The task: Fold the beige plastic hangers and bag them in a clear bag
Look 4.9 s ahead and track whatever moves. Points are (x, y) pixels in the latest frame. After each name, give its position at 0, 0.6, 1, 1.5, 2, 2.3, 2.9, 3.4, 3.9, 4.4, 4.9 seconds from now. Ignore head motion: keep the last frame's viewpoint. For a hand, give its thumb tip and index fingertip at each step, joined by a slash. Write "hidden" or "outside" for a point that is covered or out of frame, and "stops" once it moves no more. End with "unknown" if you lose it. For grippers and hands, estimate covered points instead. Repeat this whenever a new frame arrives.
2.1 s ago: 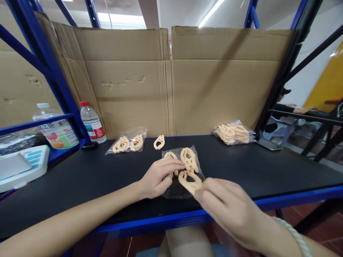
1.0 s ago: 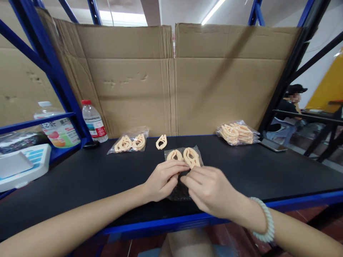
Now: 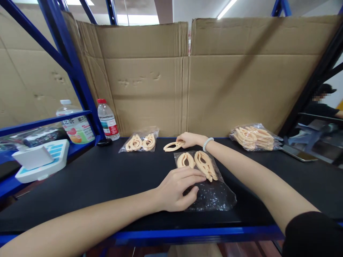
beige folded plastic hanger: (174, 146) (221, 152) (223, 193) (194, 159) hidden hidden hidden hidden hidden hidden hidden
clear bag of beige hangers: (203, 180) (204, 181) (202, 176) (200, 169) (206, 181) (205, 187) (207, 186) (209, 190) (208, 189) (206, 187) (202, 186)
left hand: (197, 188)/(210, 182) (195, 183)/(210, 178) (194, 179)/(210, 174) (192, 177)/(208, 172) (197, 194)/(214, 187) (207, 242)/(216, 195) (200, 222)/(222, 217) (197, 199)/(208, 191) (188, 194)/(196, 201) (197, 215)/(198, 210) (198, 224)/(206, 223)
right hand: (183, 146)/(177, 144) (230, 146)/(230, 143) (235, 222)/(226, 226) (197, 187)/(191, 178) (249, 202)/(228, 195) (238, 210)/(237, 213) (244, 198)/(241, 204) (236, 190)/(239, 177) (232, 193)/(234, 195) (233, 194)/(227, 195) (224, 186)/(216, 176)

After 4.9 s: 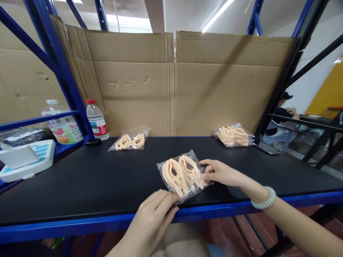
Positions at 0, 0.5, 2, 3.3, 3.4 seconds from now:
clear bag of beige hangers: (182, 176) (183, 181) (172, 183) (165, 168) (165, 167)
left hand: (175, 205)/(182, 204) (169, 213)/(178, 212) (185, 211)/(190, 214) (166, 150)/(165, 153) (164, 150)/(164, 152)
right hand: (201, 176)/(197, 168) (209, 184)/(206, 189) (201, 173)/(192, 177) (175, 147)/(179, 152) (179, 149)/(185, 154)

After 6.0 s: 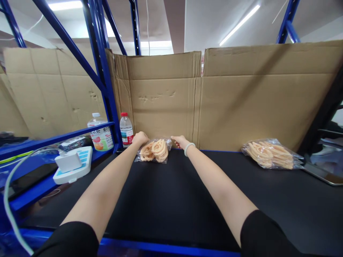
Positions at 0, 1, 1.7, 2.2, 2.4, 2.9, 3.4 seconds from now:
clear bag of beige hangers: (270, 151) (270, 151) (267, 147) (241, 138) (218, 140) (189, 158) (196, 170)
right hand: (172, 138)/(173, 140) (278, 138)/(276, 139) (273, 140)/(274, 142) (250, 134)/(251, 137) (228, 144)/(231, 143) (203, 146)/(199, 152) (218, 167)/(210, 161)

